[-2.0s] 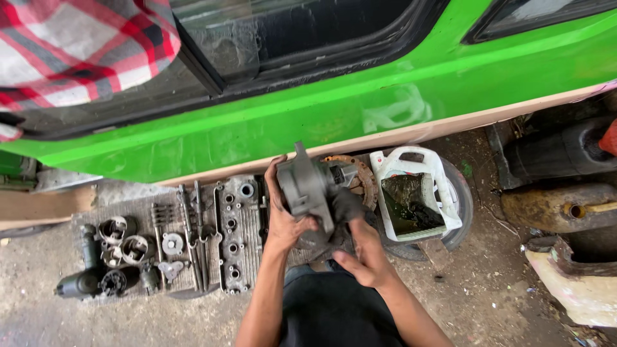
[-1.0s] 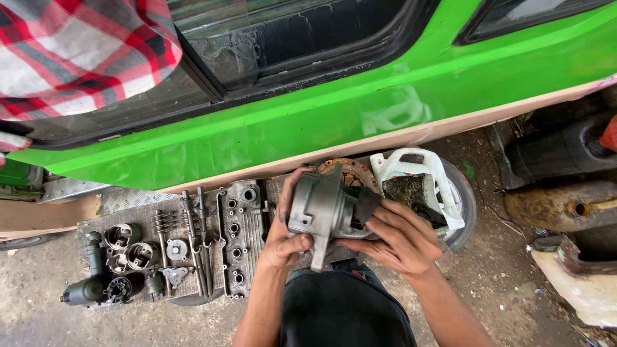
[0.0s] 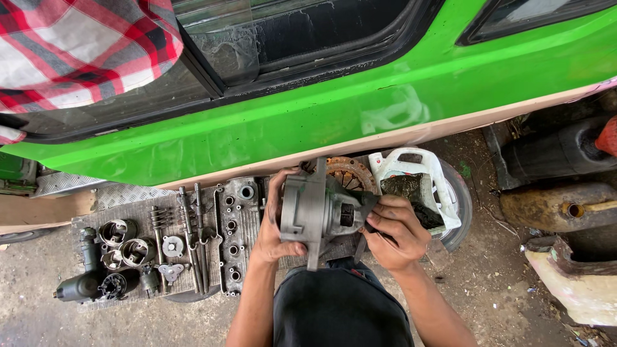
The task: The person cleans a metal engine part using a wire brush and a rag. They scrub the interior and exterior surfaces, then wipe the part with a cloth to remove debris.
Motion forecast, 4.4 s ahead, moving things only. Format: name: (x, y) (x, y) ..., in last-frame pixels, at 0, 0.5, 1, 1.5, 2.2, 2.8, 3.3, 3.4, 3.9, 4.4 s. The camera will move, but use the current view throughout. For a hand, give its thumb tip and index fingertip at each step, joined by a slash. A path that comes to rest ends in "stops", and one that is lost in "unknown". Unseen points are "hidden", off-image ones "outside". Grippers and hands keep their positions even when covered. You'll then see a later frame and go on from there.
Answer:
gray metal starter motor housing: (316, 210) (311, 196) (314, 193) (339, 185) (307, 212) (301, 224) (304, 215) (302, 209) (286, 209) (247, 215)
dark gray rag: (355, 229) (343, 217) (369, 211) (337, 224) (349, 218) (331, 213) (332, 215) (329, 214) (348, 193) (331, 175)
left hand: (309, 255)/(293, 167) (334, 237)/(279, 169) (326, 244)/(279, 167) (330, 226)/(291, 156) (301, 213)/(293, 178) (309, 234)/(302, 193) (316, 221)/(295, 186) (316, 215)/(294, 183) (281, 213)/(265, 183) (235, 222)/(221, 196)
right hand: (358, 216)/(372, 213) (365, 211)/(353, 185) (389, 201)/(399, 166) (349, 208)/(363, 175) (361, 214)/(361, 203) (327, 228)/(321, 217) (336, 217)/(323, 210) (339, 214)/(325, 203) (387, 157)/(380, 150) (365, 122)/(366, 111)

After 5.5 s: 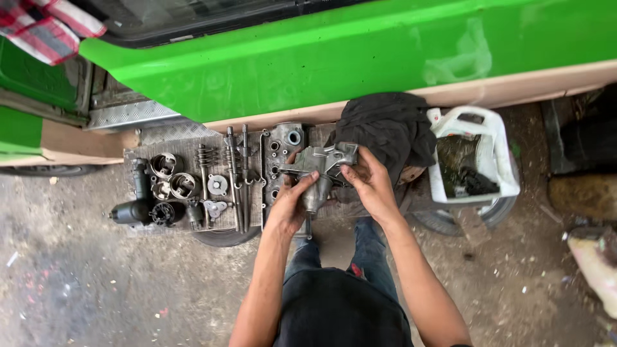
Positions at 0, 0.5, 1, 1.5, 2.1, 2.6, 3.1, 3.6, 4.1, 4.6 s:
gray metal starter motor housing: (317, 171) (333, 179) (358, 178) (372, 165) (399, 186) (410, 179) (411, 156) (420, 169) (433, 153) (421, 141)
wooden-handled wire brush: hidden (405, 190) (416, 194) (415, 189) (480, 178) (498, 171) (481, 184) (458, 183) (469, 178) (476, 184)
left hand: (315, 173)/(299, 149) (328, 174)/(316, 156) (354, 171)/(345, 160) (372, 168)/(358, 146) (395, 209)/(392, 158) (405, 207)/(408, 156) (415, 186)/(406, 128) (429, 202)/(427, 149) (434, 189)/(428, 126) (426, 179)/(420, 114)
right hand: (341, 162)/(342, 142) (395, 202)/(392, 192) (409, 204)/(424, 200) (411, 206)/(421, 203) (443, 186)/(437, 177) (456, 190)/(452, 170) (501, 200)/(472, 183) (496, 189)/(456, 188) (511, 195)/(475, 203) (513, 185)/(474, 194)

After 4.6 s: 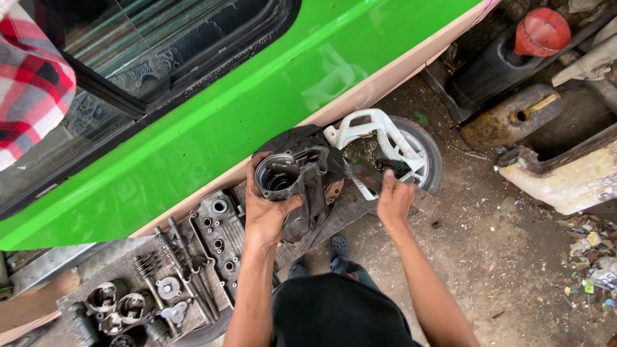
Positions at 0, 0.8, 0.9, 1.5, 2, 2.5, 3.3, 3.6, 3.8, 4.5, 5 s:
gray metal starter motor housing: (286, 175) (296, 172) (292, 175) (290, 165) (294, 174) (299, 167) (294, 170) (289, 172) (292, 172) (283, 172) (285, 171)
wooden-handled wire brush: (367, 176) (347, 166) (353, 175) (362, 164) (355, 168) (360, 164) (358, 166) (347, 163) (341, 166) (352, 165) (375, 159)
right hand: (387, 166)/(374, 184) (371, 166)/(367, 187) (373, 167)/(364, 186) (385, 159)/(370, 184) (378, 159)/(370, 188) (382, 159)/(373, 186) (376, 154)/(370, 182) (370, 157)/(356, 165) (366, 157)/(368, 178) (373, 156)/(365, 178) (398, 153)/(376, 173)

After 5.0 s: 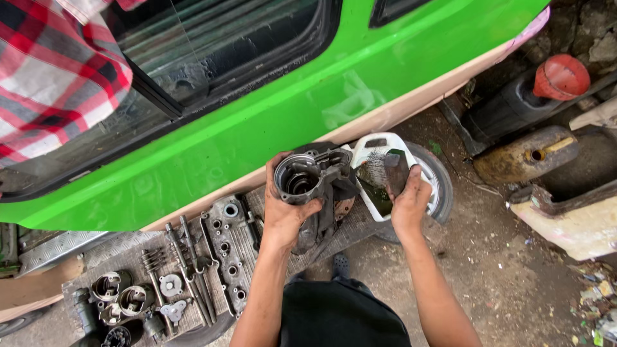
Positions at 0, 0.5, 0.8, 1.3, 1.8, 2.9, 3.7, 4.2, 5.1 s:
gray metal starter motor housing: (307, 177) (297, 179) (292, 182) (295, 193) (299, 199) (294, 200) (292, 200) (290, 197) (287, 197)
wooden-handled wire brush: (392, 175) (375, 177) (356, 183) (348, 185) (357, 172) (350, 184) (345, 187) (347, 169) (335, 174)
left hand: (325, 207)/(294, 155) (318, 207)/(282, 156) (309, 209)/(275, 160) (313, 214)/(282, 169) (320, 223)/(298, 184) (321, 222)/(283, 180) (322, 223)/(288, 179) (316, 222)/(281, 179) (313, 221)/(279, 177)
right hand: (416, 171)/(392, 189) (403, 170)/(389, 193) (377, 173)/(377, 192) (370, 175)/(369, 199) (379, 170)/(362, 195) (344, 205)/(343, 193) (346, 201)/(343, 189) (342, 199)/(343, 184) (335, 194)/(335, 190)

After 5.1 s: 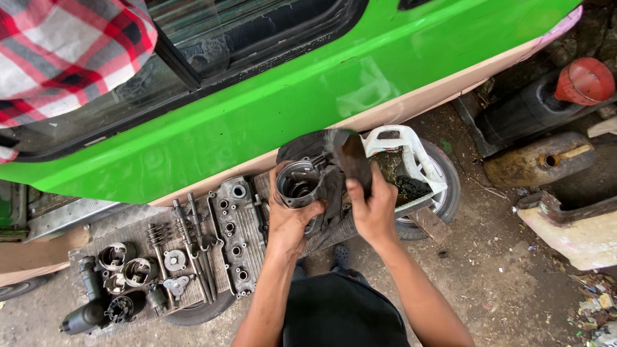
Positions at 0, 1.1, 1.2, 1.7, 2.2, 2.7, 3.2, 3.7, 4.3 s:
wooden-handled wire brush: (354, 164) (342, 181) (350, 168) (388, 172) (351, 180) (360, 174) (349, 185) (380, 159) (359, 178)
left hand: (328, 209)/(296, 163) (322, 212)/(292, 167) (322, 215)/(293, 169) (318, 219)/(302, 170) (325, 219)/(299, 171) (328, 221)/(304, 172) (326, 213)/(298, 164) (321, 215)/(295, 164) (314, 210)/(289, 160)
right hand: (352, 184)/(351, 180) (341, 193)/(351, 176) (350, 187)/(351, 184) (386, 200)/(374, 192) (355, 200)/(355, 195) (360, 201)/(360, 192) (353, 196)/(357, 188) (381, 182)/(370, 179) (371, 195)/(366, 186)

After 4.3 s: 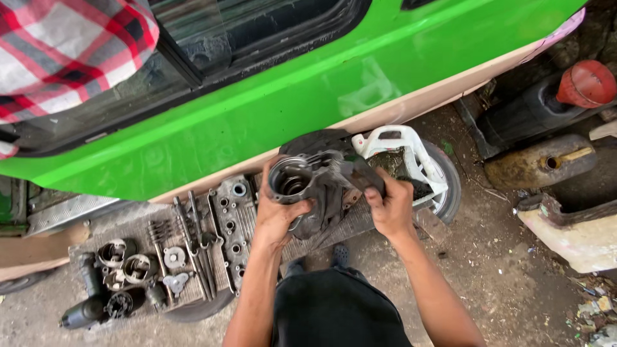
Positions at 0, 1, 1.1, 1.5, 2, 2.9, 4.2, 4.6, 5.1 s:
gray metal starter motor housing: (299, 179) (303, 175) (300, 179) (309, 183) (307, 185) (310, 181) (313, 190) (305, 189) (305, 189)
wooden-handled wire brush: (362, 177) (361, 176) (362, 180) (348, 187) (392, 173) (377, 174) (388, 174) (390, 185) (381, 177)
left hand: (316, 209)/(291, 158) (319, 207)/(294, 157) (322, 209)/(296, 157) (328, 209)/(305, 157) (325, 215)/(299, 161) (333, 211)/(289, 162) (335, 217)/(296, 174) (327, 216)/(285, 171) (326, 219)/(284, 173)
right hand: (373, 195)/(368, 186) (368, 197)/(364, 188) (370, 194)/(363, 186) (367, 201)/(353, 187) (401, 190)/(383, 171) (382, 196)/(378, 200) (386, 195)/(385, 195) (387, 203)/(382, 199) (384, 197)/(385, 196)

